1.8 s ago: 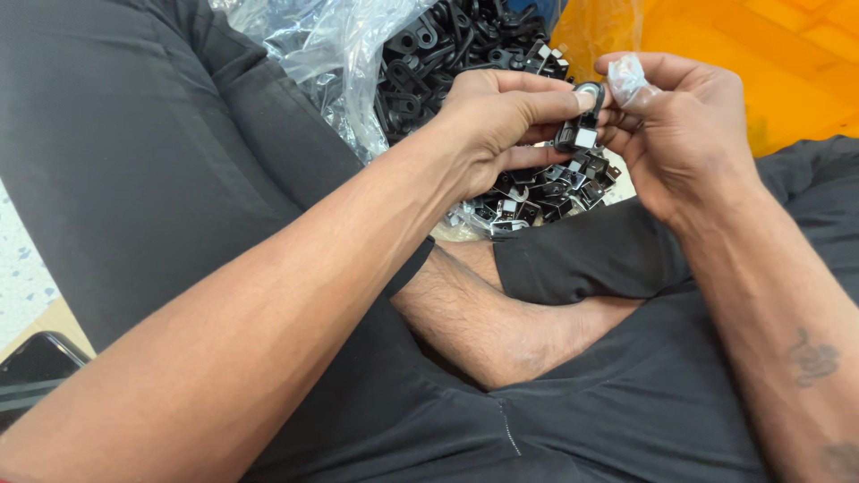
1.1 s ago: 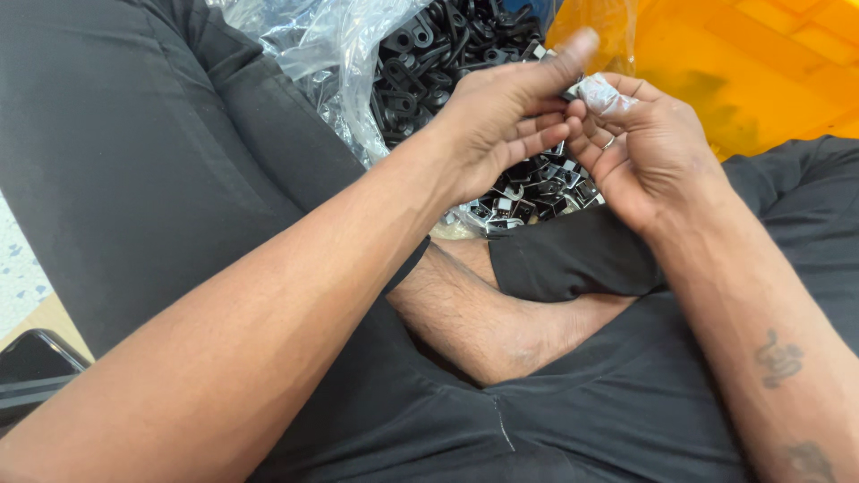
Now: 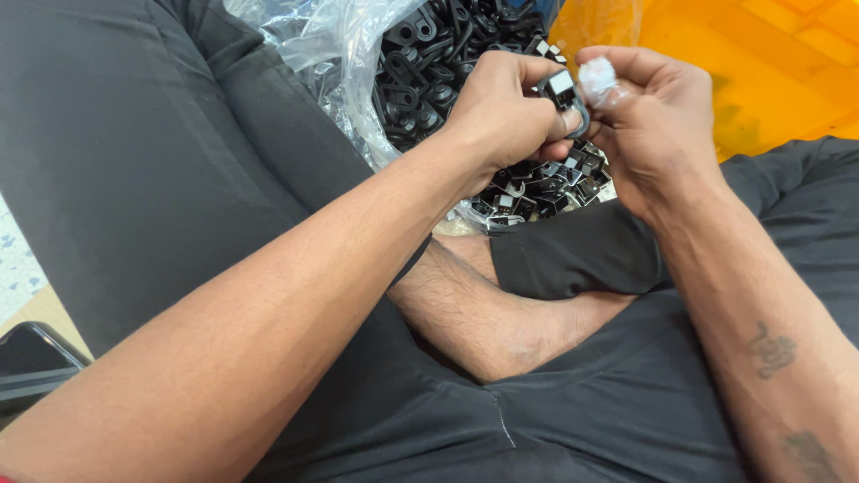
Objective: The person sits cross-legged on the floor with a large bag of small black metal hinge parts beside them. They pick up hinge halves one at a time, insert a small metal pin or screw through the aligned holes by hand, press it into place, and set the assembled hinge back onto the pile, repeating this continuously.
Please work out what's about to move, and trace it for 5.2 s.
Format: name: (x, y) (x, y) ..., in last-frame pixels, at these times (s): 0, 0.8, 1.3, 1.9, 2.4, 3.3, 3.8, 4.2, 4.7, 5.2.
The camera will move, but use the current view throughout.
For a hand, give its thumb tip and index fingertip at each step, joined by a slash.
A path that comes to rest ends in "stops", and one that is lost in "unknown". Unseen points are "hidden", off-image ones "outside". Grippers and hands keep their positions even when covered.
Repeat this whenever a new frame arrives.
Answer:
metal hinge bracket with black strip: (562, 99) (566, 76) hidden hidden hidden hidden hidden hidden hidden hidden
black two-hole strip: hidden hidden hidden hidden hidden (526, 99) (546, 98) (554, 55) (578, 46) (567, 85)
metal hinge bracket: hidden hidden hidden hidden (535, 17) (600, 76) (580, 85) (588, 77) (576, 95) (583, 79)
left hand: (576, 118)/(588, 96) (591, 89)/(571, 63) (467, 31)/(474, 52) (463, 33)/(474, 28) (497, 17)/(486, 50) (524, 90)/(527, 72) (534, 101)/(535, 92) (569, 69)/(558, 60) (577, 71)/(566, 54) (576, 37)/(549, 88)
right hand: (593, 76)/(581, 58) (623, 67)/(593, 72) unknown

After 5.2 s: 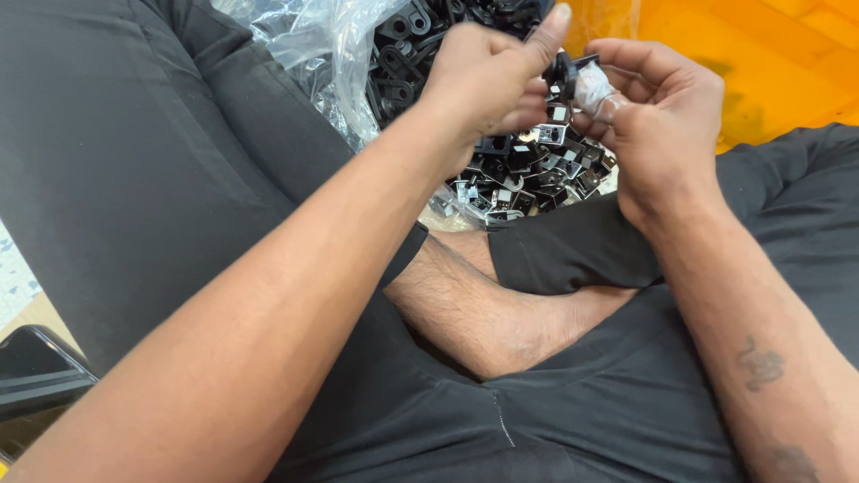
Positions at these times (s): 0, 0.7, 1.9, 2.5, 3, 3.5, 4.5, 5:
black two-hole strip: (564, 76) (554, 74) (567, 105) (557, 113) (531, 61) (537, 79) (566, 63) hidden
metal hinge bracket: (580, 70) (578, 58) (581, 87) (562, 129) (545, 51) (545, 70) (559, 47) hidden
left hand: (572, 28)/(545, 80) (564, 64)/(566, 47) (571, 56)/(577, 65) (569, 98)/(557, 92) (570, 70)/(560, 53) (562, 93)/(567, 65) (581, 71)/(574, 47) (616, 94)/(573, 108)
right hand: (587, 86)/(587, 51) (580, 83)/(592, 45) (615, 58)/(598, 50) (587, 54)/(581, 57) (596, 76)/(584, 66) (585, 79)/(573, 68) (638, 52)/(599, 68) outside

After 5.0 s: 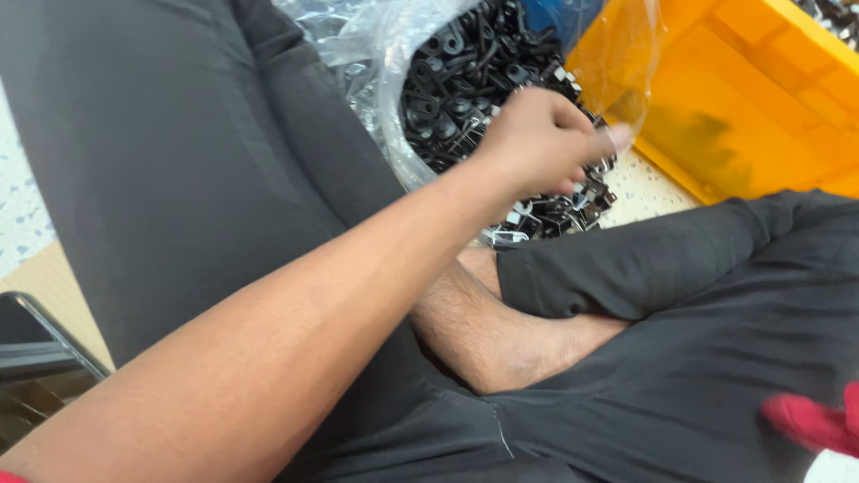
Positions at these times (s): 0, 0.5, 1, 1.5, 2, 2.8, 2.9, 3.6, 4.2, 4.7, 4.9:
black two-hole strip: hidden hidden hidden hidden hidden (571, 109) (577, 107) (585, 75) (602, 115) (592, 128) (578, 121)
metal hinge bracket: hidden hidden hidden hidden hidden (596, 121) (598, 121) (603, 111) (585, 145) (611, 110) (588, 129)
left hand: (630, 141)/(586, 147) (658, 157)/(612, 166) (665, 145)/(622, 159) (594, 38)/(540, 63) (581, 110)/(563, 126) (568, 104)/(579, 94) (576, 106)/(582, 96) (591, 93)/(583, 92) (597, 123)/(593, 93) (600, 94)/(583, 119) (595, 123)/(578, 124)
right hand: (670, 13)/(655, 7) (534, 77)/(541, 61) (551, 67)/(556, 73) (602, 76)/(594, 66) (592, 136)/(593, 114) (625, 132)/(625, 111) (624, 134)/(623, 112) (594, 129)/(609, 94) (609, 139)/(594, 126) (610, 123)/(618, 95) (606, 132)/(602, 109)

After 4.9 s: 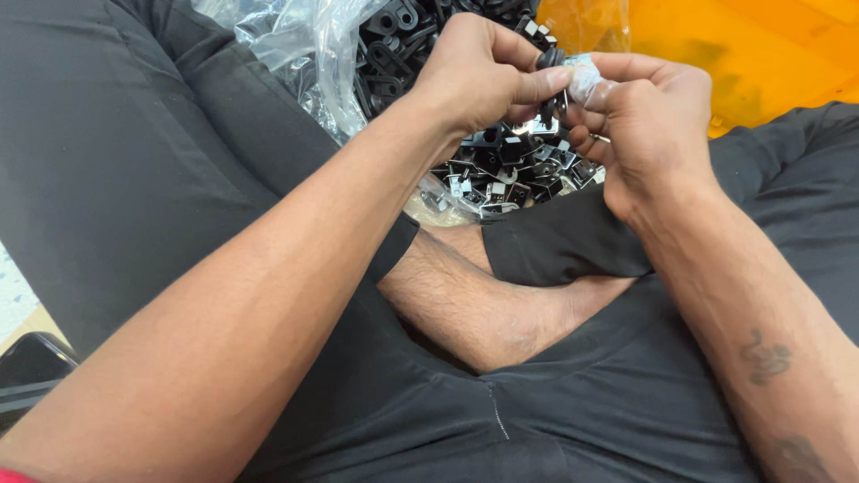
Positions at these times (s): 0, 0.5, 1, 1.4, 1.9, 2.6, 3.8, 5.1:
black two-hole strip: (549, 74) (553, 64) (549, 88) (559, 91) (565, 86) (532, 53) (558, 100) hidden
metal hinge bracket: (561, 81) (567, 37) (564, 66) (571, 69) (572, 99) (551, 48) (546, 78) hidden
left hand: (566, 73)/(551, 78) (551, 33)/(554, 32) (547, 48)/(561, 54) (556, 33)/(569, 53) (571, 62)/(562, 59) (579, 53)/(560, 60) (565, 105)/(578, 86) outside/(448, 24)
right hand: (580, 80)/(572, 57) (577, 73)/(578, 50) (615, 43)/(605, 35) (595, 55)/(585, 39) (605, 38)/(591, 33) (594, 60)/(579, 51) (568, 60)/(560, 36) outside

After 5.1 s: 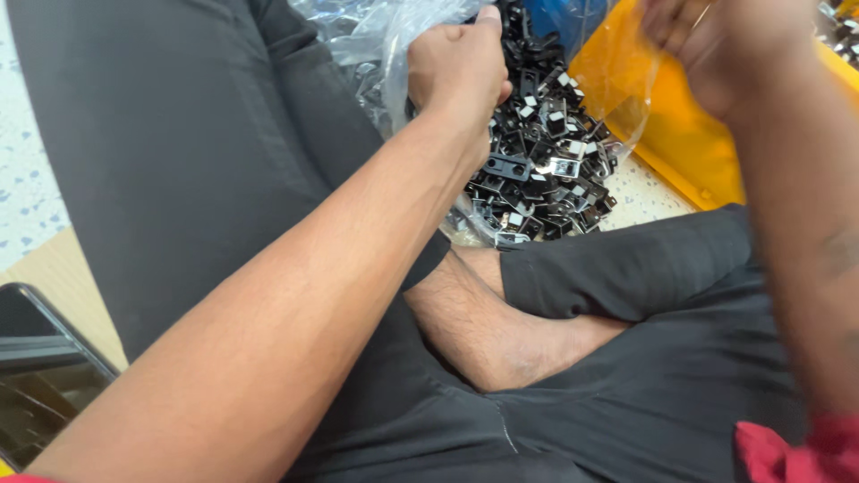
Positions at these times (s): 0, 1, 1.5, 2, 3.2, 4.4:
black two-hole strip: hidden hidden (563, 116) (554, 129) (577, 87) (590, 125)
metal hinge bracket: hidden hidden (577, 154) (605, 119) (597, 116) (609, 109)
left hand: (492, 11)/(498, 65) (499, 41)/(503, 49) (568, 91)/(556, 110) (549, 109)/(540, 126) (592, 98)/(578, 95) (603, 92)/(583, 119)
right hand: outside (539, 60)/(535, 36) (593, 152)/(578, 112) (594, 141)/(604, 107) (590, 136)/(605, 100) (613, 118)/(620, 97)

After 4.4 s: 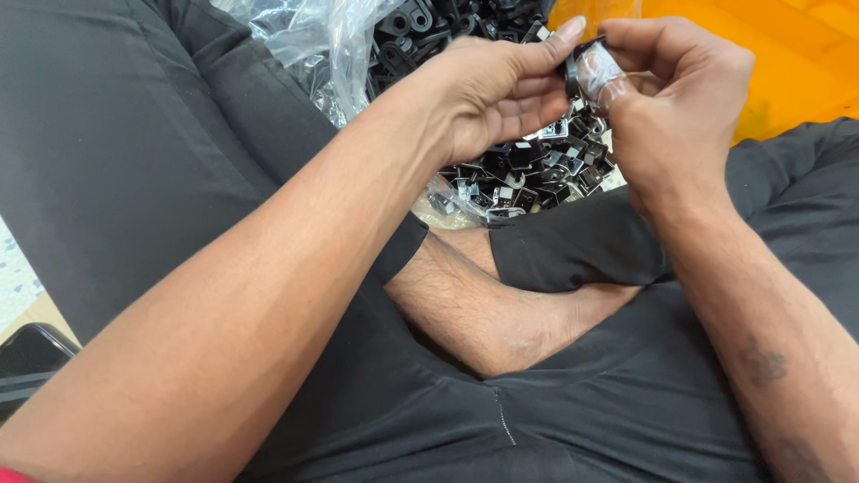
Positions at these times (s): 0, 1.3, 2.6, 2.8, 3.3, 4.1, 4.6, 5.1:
black two-hole strip: (572, 75) (569, 104) (544, 46) (528, 64) (566, 80) (559, 69) (561, 69) (581, 97)
metal hinge bracket: (588, 54) (581, 85) (563, 37) (538, 56) (550, 60) (573, 54) (573, 56) (588, 80)
left hand: (579, 35)/(566, 70) (569, 56)/(578, 65) (581, 56)/(565, 46) (565, 74)/(562, 45) (570, 92)/(581, 66) (590, 80)/(587, 42) (587, 83)/(570, 43) (591, 107)/(585, 68)
right hand: (594, 63)/(599, 37) (604, 66)/(592, 50) (600, 66)/(587, 52) (588, 69)/(579, 61) (588, 55)/(577, 54) (610, 45)/(585, 44) (615, 50)/(600, 49) (609, 60)/(598, 51)

